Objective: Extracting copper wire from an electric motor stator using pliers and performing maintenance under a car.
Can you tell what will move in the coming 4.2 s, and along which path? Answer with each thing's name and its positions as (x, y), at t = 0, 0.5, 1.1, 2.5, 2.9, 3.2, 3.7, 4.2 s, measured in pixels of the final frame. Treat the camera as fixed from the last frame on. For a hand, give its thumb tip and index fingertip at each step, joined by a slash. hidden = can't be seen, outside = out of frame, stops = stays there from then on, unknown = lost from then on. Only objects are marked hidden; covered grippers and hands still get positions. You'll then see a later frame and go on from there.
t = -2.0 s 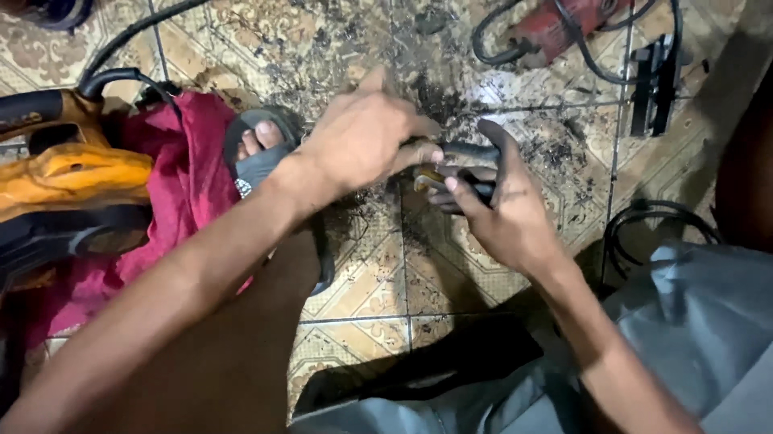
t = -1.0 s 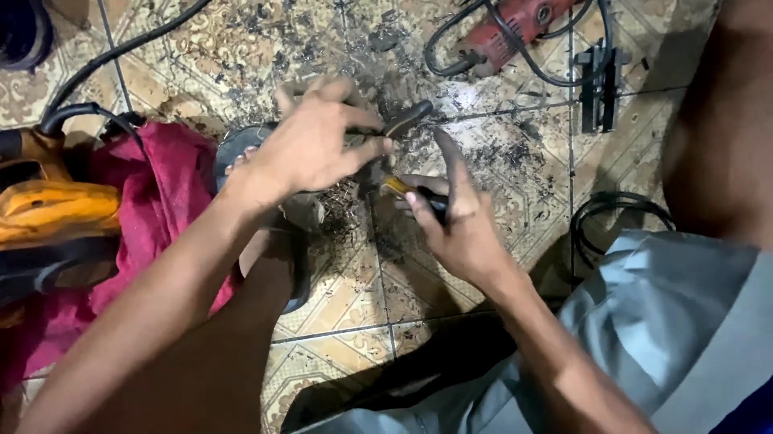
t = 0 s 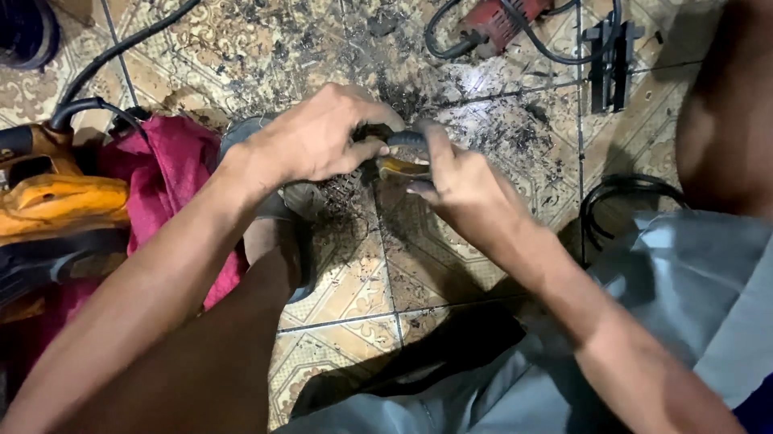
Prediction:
pliers with yellow and black handles: (396, 157) (399, 155) (392, 160) (390, 202) (392, 187) (391, 177) (404, 155) (407, 153)
motor stator with copper windings: (329, 169) (328, 171) (325, 177) (309, 169) stops
left hand: (380, 144)/(400, 123) (368, 142)/(397, 132) (365, 149)/(397, 132) (436, 251)/(380, 249) (405, 209)/(418, 221) (379, 192)/(423, 171) (391, 153)/(411, 146) (368, 130)/(405, 123)
right hand: (421, 181)/(415, 112) (448, 156)/(416, 112) (439, 153)/(415, 126) (432, 204)/(449, 220) (425, 183)/(423, 132) (417, 175)/(423, 129) (435, 162)/(431, 137) (442, 153)/(450, 157)

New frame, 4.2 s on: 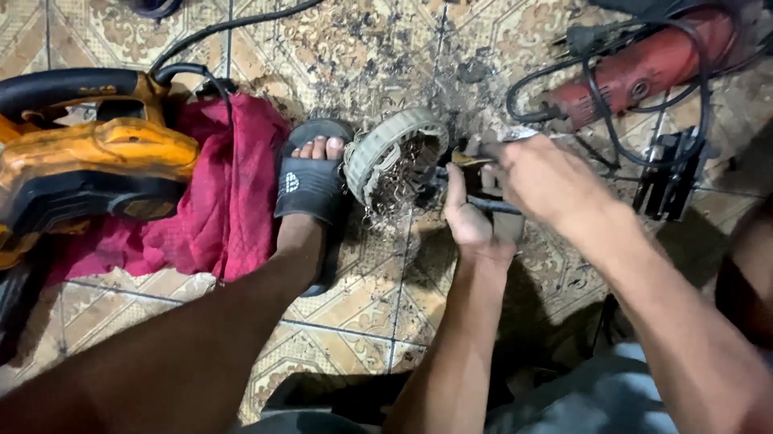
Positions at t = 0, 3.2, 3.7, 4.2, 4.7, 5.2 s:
pliers with yellow and black handles: (469, 178) (448, 172) (467, 208) (453, 196) (447, 181) (440, 180)
motor stator with copper windings: (397, 159) (397, 159) (403, 122) (410, 129) (415, 118) (412, 125)
left hand: (440, 147)/(475, 150) (435, 152)/(481, 161) (447, 74)/(398, 52) (444, 95)/(429, 114) (440, 88)/(431, 110) (436, 85)/(425, 88)
right hand: (502, 188)/(507, 193) (511, 169)/(491, 144) (482, 238)/(487, 236) (458, 214)/(451, 184) (477, 211)/(459, 175) (464, 195)/(445, 174)

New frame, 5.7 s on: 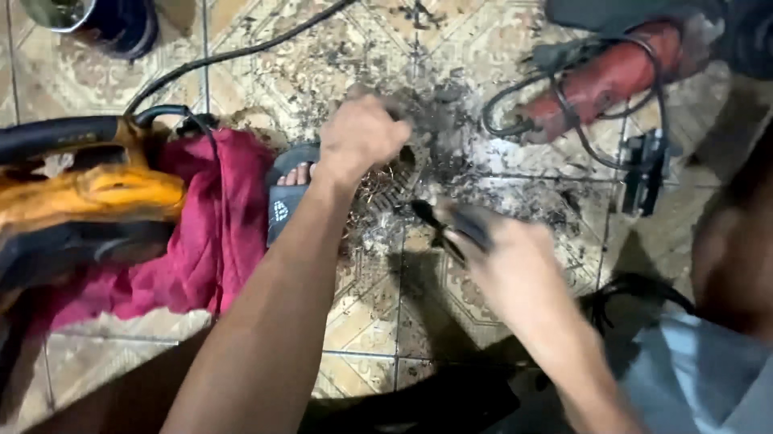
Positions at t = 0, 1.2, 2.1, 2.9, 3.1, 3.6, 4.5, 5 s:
pliers with yellow and black handles: (449, 224) (439, 174) (443, 184) (419, 189) (469, 209) (559, 205) (505, 240) (474, 226)
motor stator with copper windings: (384, 166) (381, 147) (374, 151) (383, 146) (388, 153) (387, 135) (405, 162) (401, 127)
left hand: (408, 108)/(382, 129) (393, 89)/(386, 88) (382, 87)/(378, 86) (406, 77)/(390, 101) (396, 98)/(393, 96) (405, 63)/(379, 59) (404, 156)/(427, 121) (382, 140)/(446, 45)
right hand: (471, 240)/(460, 204) (454, 192)/(454, 186) (467, 184)/(453, 153) (423, 180)/(425, 164) (493, 208)/(488, 192) (574, 239)/(576, 213) (506, 267)/(504, 268) (477, 250)/(479, 233)

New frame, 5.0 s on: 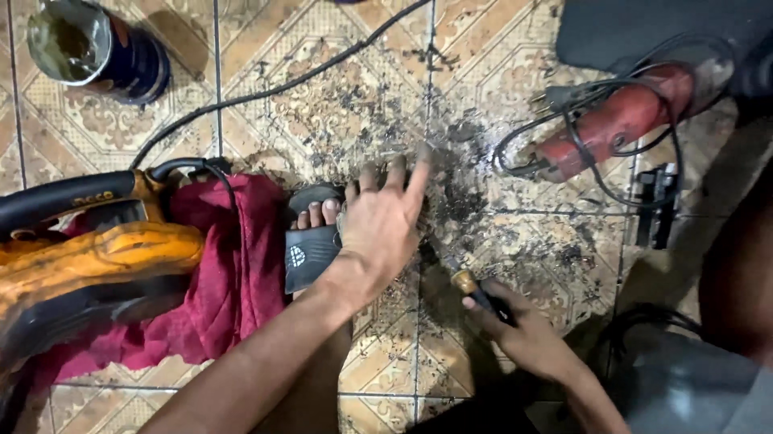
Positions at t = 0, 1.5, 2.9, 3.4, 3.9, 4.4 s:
pliers with yellow and black handles: (466, 285) (453, 297) (465, 292) (456, 288) stops
motor stator with copper windings: (393, 205) (400, 235) (396, 229) stops
left hand: (377, 218)/(423, 141) (420, 230)/(406, 205) (411, 215)/(395, 199) (412, 215)/(403, 199) stops
right hand: (472, 308)/(472, 290) (453, 310)/(454, 310) (458, 318)/(469, 295) (449, 306)/(461, 296) (447, 316)/(458, 293) (458, 309)/(456, 311)

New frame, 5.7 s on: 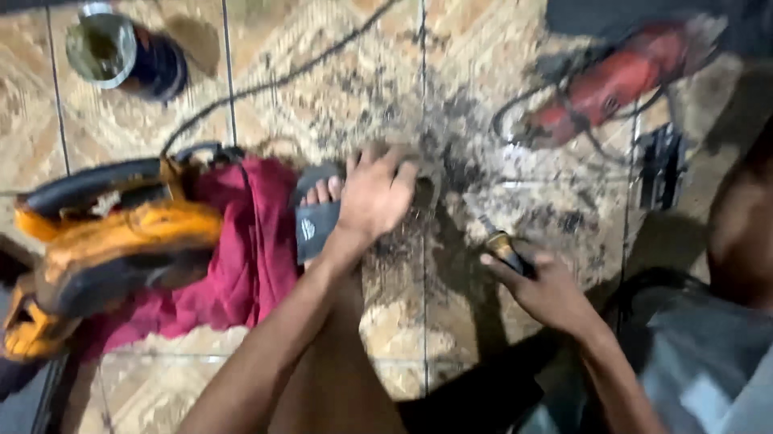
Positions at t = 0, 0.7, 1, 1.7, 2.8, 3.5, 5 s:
pliers with yellow and black handles: (499, 245) (447, 259) (437, 258) (440, 252) (453, 251) (451, 250) (444, 258)
left hand: (410, 174)/(411, 164) (403, 170)/(390, 172) (412, 180)/(390, 175) (419, 173)/(397, 171) (413, 166)/(388, 171) (420, 171)/(394, 174) (421, 170)/(401, 177)
right hand: (482, 269)/(497, 278) (438, 281)/(454, 273) (441, 279)/(443, 279) (455, 283)/(455, 279) (453, 277)/(463, 268) (451, 276)/(461, 274) (447, 287)/(450, 272)

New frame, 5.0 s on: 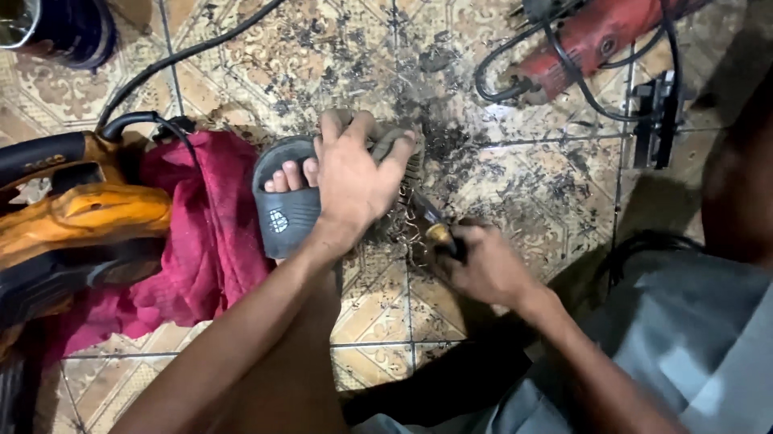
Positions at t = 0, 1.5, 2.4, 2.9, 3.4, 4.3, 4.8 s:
pliers with yellow and black handles: (438, 234) (455, 233) (452, 219) (452, 215) (451, 227) (454, 235) (465, 233)
motor stator with copper windings: (389, 171) (396, 170) (401, 173) (401, 171) (406, 169) (405, 175) (408, 175)
left hand: (411, 137)/(388, 146) (394, 119)/(375, 129) (410, 119)/(387, 128) (412, 121)/(387, 130) (430, 132)/(403, 132) (418, 126)/(393, 133) (420, 126)/(393, 133)
right hand: (442, 266)/(445, 249) (447, 225)/(450, 232) (453, 252)/(461, 237) (454, 251)/(457, 223) (447, 226)/(432, 223) (450, 264)/(455, 246) (450, 225)/(449, 236)

